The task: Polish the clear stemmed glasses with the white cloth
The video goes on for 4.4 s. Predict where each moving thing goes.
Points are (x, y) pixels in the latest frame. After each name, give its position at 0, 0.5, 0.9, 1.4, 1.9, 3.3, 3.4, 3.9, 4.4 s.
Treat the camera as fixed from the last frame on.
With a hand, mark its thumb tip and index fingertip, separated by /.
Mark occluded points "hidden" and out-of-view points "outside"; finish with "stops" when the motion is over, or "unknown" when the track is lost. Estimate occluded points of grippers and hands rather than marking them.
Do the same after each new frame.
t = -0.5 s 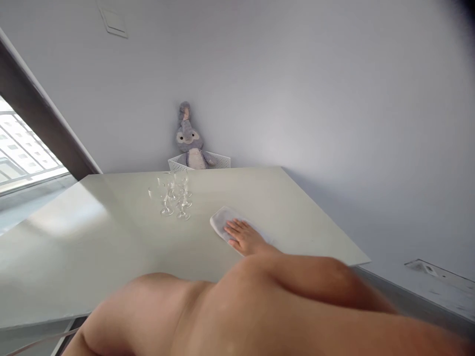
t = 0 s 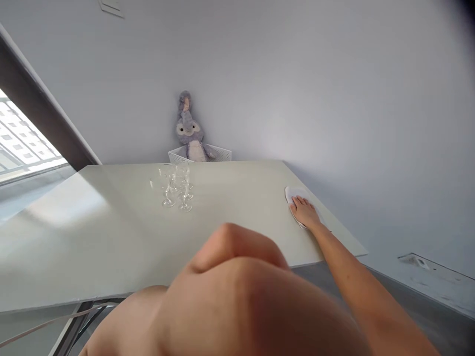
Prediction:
white cloth: (298, 201) (224, 207) (202, 223) (241, 203) (244, 200) (230, 194) (232, 194) (231, 196) (225, 199)
clear stemmed glass: (186, 196) (186, 196) (181, 200) (198, 190) (215, 188) (219, 193) (220, 195) (217, 192) (213, 190)
right hand: (295, 204)/(295, 198) (224, 222)/(220, 212) (206, 229)/(201, 231) (244, 188)/(243, 192) (248, 185)/(243, 189) (233, 196)/(232, 182) (230, 197)/(234, 181) (235, 195)/(233, 197) (232, 201)/(232, 203)

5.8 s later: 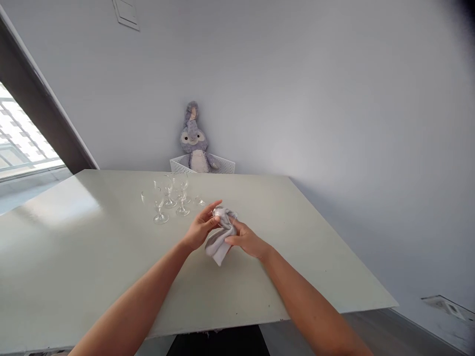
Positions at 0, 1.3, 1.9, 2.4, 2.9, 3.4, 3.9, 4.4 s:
white cloth: (222, 235) (220, 229) (221, 232) (228, 230) (230, 228) (228, 226) (228, 229) (242, 238)
clear stemmed glass: (215, 212) (212, 217) (212, 216) (216, 217) (218, 219) (218, 219) (218, 222) (230, 231)
left hand: (218, 217)/(222, 203) (216, 217)/(221, 205) (210, 211)/(218, 203) (227, 230)/(219, 201) (225, 225)/(227, 208) (216, 213)/(222, 207) (221, 226)/(224, 219) (232, 240)/(233, 232)
right hand: (226, 238)/(217, 219) (227, 230)/(220, 216) (236, 239)/(223, 220) (233, 231)/(226, 220) (236, 223)/(230, 220) (227, 232)/(220, 230) (232, 227)/(229, 224) (250, 233)/(241, 231)

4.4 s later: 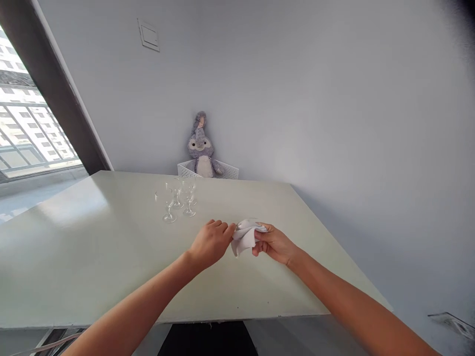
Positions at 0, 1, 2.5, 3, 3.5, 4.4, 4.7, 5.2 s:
white cloth: (246, 236) (236, 210) (214, 237) (211, 239) (211, 239) (211, 239) (211, 233) (229, 223)
clear stemmed glass: (235, 230) (227, 216) (203, 202) (238, 208) (278, 192) stops
clear stemmed glass: (189, 201) (189, 201) (189, 201) (189, 201) (189, 201) (189, 201) (189, 201) (208, 205)
left hand: (237, 238)/(237, 232) (222, 228)/(224, 225) (217, 209)/(197, 196) (232, 224)/(221, 204) (213, 214)/(212, 210) (177, 202)/(182, 201) (179, 202)/(190, 202) (198, 204)/(205, 205)
right hand: (253, 232)/(245, 231) (245, 202)/(242, 207) (222, 235)/(221, 226) (240, 211)/(238, 211) (274, 197)/(273, 200) (218, 236)/(216, 230) (209, 246)/(210, 237) (234, 218)/(233, 227)

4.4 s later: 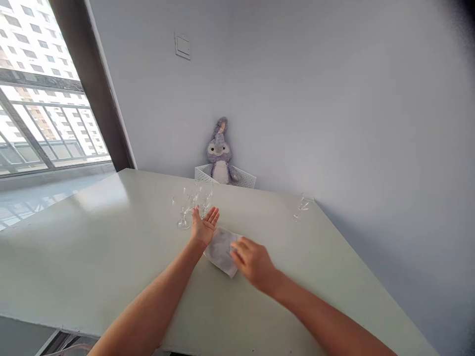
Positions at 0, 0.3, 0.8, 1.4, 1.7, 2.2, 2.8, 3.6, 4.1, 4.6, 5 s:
white cloth: (223, 251) (226, 246) (247, 238) (249, 244) (273, 229) (250, 233) (250, 248) (247, 249) (253, 243) (259, 244) (248, 231)
clear stemmed glass: (202, 208) (205, 207) (224, 214) (236, 221) (222, 211) (234, 226) (236, 235) (237, 235) (241, 237) (246, 243) (235, 235)
left hand: (194, 208)/(198, 206) (196, 208)/(206, 209) (215, 213)/(222, 214) (225, 218)/(230, 217) (218, 211)/(218, 208) (244, 235)/(244, 222) (245, 233)/(250, 230) (246, 242)/(251, 228) (237, 236)/(247, 228) (242, 248)/(248, 244) (232, 236)/(234, 233)
right hand: (234, 252)/(232, 244) (223, 261)/(223, 250) (254, 234)/(251, 243) (266, 230)/(261, 230) (290, 222)/(285, 223) (248, 249)/(244, 237) (245, 255)/(240, 241) (253, 246)/(246, 250) (255, 241)/(249, 244) (264, 248)/(257, 250) (252, 254)/(246, 237)

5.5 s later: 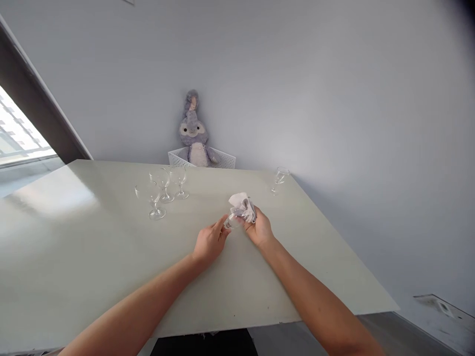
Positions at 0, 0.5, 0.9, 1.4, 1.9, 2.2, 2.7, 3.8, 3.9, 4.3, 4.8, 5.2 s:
white cloth: (242, 208) (229, 227) (226, 236) (229, 218) (217, 231) (213, 250) (218, 250) (218, 250) (218, 250) (212, 249) (236, 230) (230, 219)
clear stemmed glass: (234, 215) (228, 211) (219, 215) (208, 215) (196, 208) (190, 199) (250, 198) (266, 179) stops
clear stemmed glass: (181, 184) (181, 184) (181, 184) (181, 184) (181, 184) (181, 184) (181, 184) (181, 184) (181, 184) (182, 182) (214, 191) (219, 205)
left hand: (226, 229)/(227, 218) (221, 221)/(222, 210) (224, 217)/(214, 202) (218, 212)/(198, 198) (208, 206)/(185, 190) (203, 203)/(178, 185) (233, 233)/(224, 206) (181, 193)/(178, 192) (177, 187)/(175, 191) (170, 183)/(178, 181) (208, 192)/(208, 190) (221, 208)/(220, 201)
right hand: (250, 204)/(246, 204) (230, 221)/(226, 227) (225, 222)/(222, 231) (226, 235)/(220, 231) (221, 227)/(216, 228) (215, 243)/(211, 238) (241, 209)/(239, 211) (259, 198)/(257, 198) (246, 205)/(244, 208) (209, 261)/(212, 243) (250, 208)/(251, 206) (233, 223)/(229, 215)

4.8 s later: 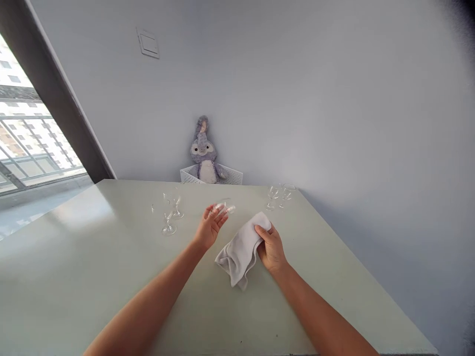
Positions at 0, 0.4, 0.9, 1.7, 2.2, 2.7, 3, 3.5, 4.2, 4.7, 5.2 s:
white cloth: (243, 249) (237, 238) (238, 250) (237, 251) (240, 244) (250, 219) (245, 228) (238, 237) (243, 232) (235, 244) (225, 261)
clear stemmed glass: (222, 209) (227, 223) (228, 233) (228, 232) (233, 231) (228, 222) (237, 232) (244, 222) (224, 222) (216, 219) (222, 225)
left hand: (216, 210)/(216, 208) (228, 226)/(228, 219) (236, 235)/(239, 224) (238, 236)/(239, 224) (231, 236)/(235, 227) (219, 227)/(219, 223) (231, 238)/(228, 241) (232, 235)/(236, 221) (231, 226)/(225, 216) (227, 224)/(216, 210) (230, 229)/(218, 211)
right hand: (256, 227)/(257, 225) (240, 242)/(236, 233) (242, 239)/(235, 244) (245, 234)/(238, 242) (244, 236)/(241, 240) (248, 236)/(246, 226) (245, 235)/(238, 231) (243, 233)/(235, 229) (244, 237)/(243, 236) (239, 237)/(237, 242) (232, 250)/(230, 256)

